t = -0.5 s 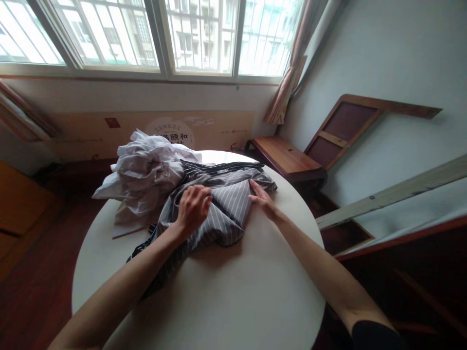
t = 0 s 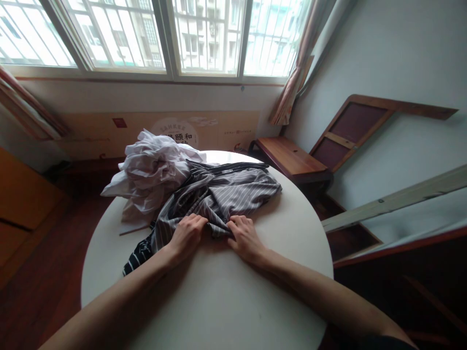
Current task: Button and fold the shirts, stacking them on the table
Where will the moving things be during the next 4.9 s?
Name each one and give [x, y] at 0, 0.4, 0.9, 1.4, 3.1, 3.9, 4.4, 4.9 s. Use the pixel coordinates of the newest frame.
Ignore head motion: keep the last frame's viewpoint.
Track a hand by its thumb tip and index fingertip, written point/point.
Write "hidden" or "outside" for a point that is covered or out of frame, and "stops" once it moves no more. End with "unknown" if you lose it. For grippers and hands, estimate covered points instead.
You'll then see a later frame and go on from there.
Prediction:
black shirt with white stripes: [213, 202] [213, 204] [216, 201] [219, 231] [223, 239] [225, 245] stops
left hand: [200, 226]/[206, 227] [197, 198]/[196, 196] [166, 200]/[175, 197] [154, 271]/[164, 271] [196, 145]/[195, 144] [239, 250]/[246, 226] [222, 243]/[227, 218] [230, 225]/[222, 218]
right hand: [227, 239]/[228, 229] [253, 195]/[255, 187] [293, 191]/[287, 188] [302, 234]/[301, 233] [280, 157]/[279, 157] [289, 233]/[280, 217] [334, 203]/[328, 199] [284, 209]/[280, 203]

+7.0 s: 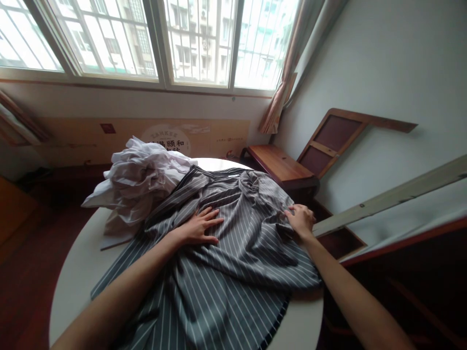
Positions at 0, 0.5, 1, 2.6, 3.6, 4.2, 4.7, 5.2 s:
black shirt with white stripes: [215, 255] [210, 255] [218, 257] [205, 258] [206, 255] [216, 248] [220, 242] [219, 239]
left hand: [217, 241]/[223, 220] [307, 308]/[292, 279] outside/[304, 344] [251, 337]/[256, 308] outside [206, 207]/[211, 204] [205, 176]/[197, 172] [201, 168]/[210, 161]
right hand: [284, 211]/[287, 209] [280, 198]/[285, 200] unknown

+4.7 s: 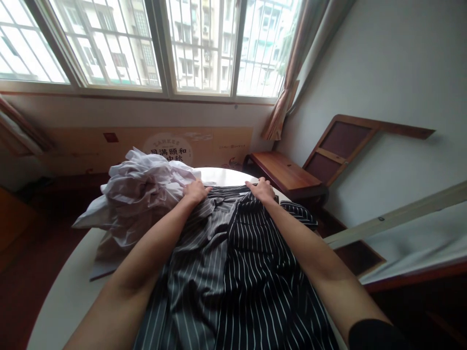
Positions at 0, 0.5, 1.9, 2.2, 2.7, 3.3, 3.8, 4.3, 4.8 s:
black shirt with white stripes: [226, 267] [226, 264] [219, 254] [218, 256] [214, 276] [226, 286] [228, 284] [232, 279] [237, 280]
left hand: [209, 190]/[200, 185] [205, 182]/[214, 173] [190, 151]/[182, 146] [190, 175]/[185, 165] [144, 263]/[140, 266] [228, 342]/[233, 299] outside outside/[259, 334] outside/[270, 342]
right hand: [248, 183]/[259, 181] [263, 181]/[261, 174] [261, 160]/[260, 157] [256, 184]/[257, 176] [255, 289]/[247, 263] [239, 272]/[233, 257] [223, 288]/[214, 266] [261, 235]/[268, 225] [232, 268]/[224, 256]

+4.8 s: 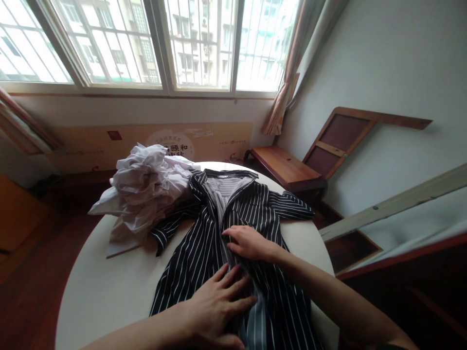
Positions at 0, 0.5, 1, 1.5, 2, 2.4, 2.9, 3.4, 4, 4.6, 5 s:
black shirt with white stripes: [233, 255] [230, 248] [229, 239] [228, 241] [230, 247] [230, 250] [227, 255] [227, 253] [230, 246] stops
left hand: [243, 347]/[260, 301] [220, 193]/[217, 188] [208, 159]/[207, 162] [204, 151]/[201, 148] [206, 234]/[218, 223] [210, 269]/[220, 244] [206, 210]/[202, 205] [208, 188]/[207, 182] [218, 178]/[215, 178] [208, 166]/[209, 167] [200, 174]/[201, 169]
right hand: [230, 246]/[222, 237] [254, 176]/[260, 174] [266, 163]/[266, 165] [252, 161]/[253, 159] [245, 277]/[228, 268] [242, 304]/[237, 300] [243, 211]/[241, 207] [246, 188]/[245, 182] [247, 170]/[251, 172] [254, 171]/[255, 174] [263, 182]/[260, 177]

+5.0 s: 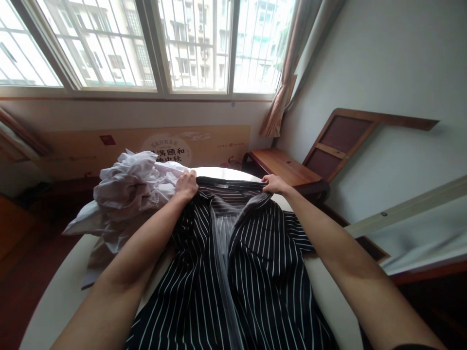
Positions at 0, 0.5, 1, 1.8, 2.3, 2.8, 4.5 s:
black shirt with white stripes: [228, 262] [229, 263] [231, 263] [227, 280] [229, 269] stops
right hand: [264, 191]/[260, 185] [266, 183]/[267, 180] [239, 189]/[244, 180] [236, 279]/[231, 262] [247, 190]/[250, 187] [254, 194]/[254, 186] [229, 178]/[230, 175]

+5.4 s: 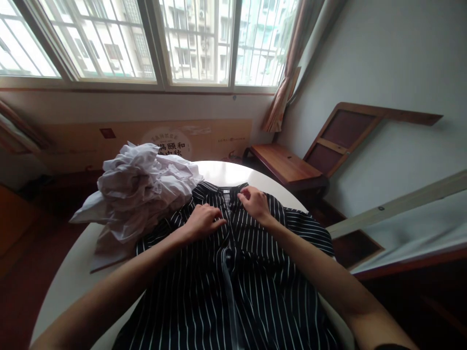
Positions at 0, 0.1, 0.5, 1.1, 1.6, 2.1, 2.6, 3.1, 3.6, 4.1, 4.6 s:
left hand: [226, 222]/[223, 219] [223, 198]/[222, 198] [220, 191]/[218, 191] stops
right hand: [239, 194]/[240, 194] [232, 185]/[237, 187] [233, 188]/[236, 190] [234, 190]/[234, 189] [229, 190]/[226, 187] [225, 191]/[224, 191] [225, 191]/[223, 189] [225, 191]/[226, 189] [227, 188]/[228, 188] [229, 193]/[227, 189] [228, 189]/[227, 191]

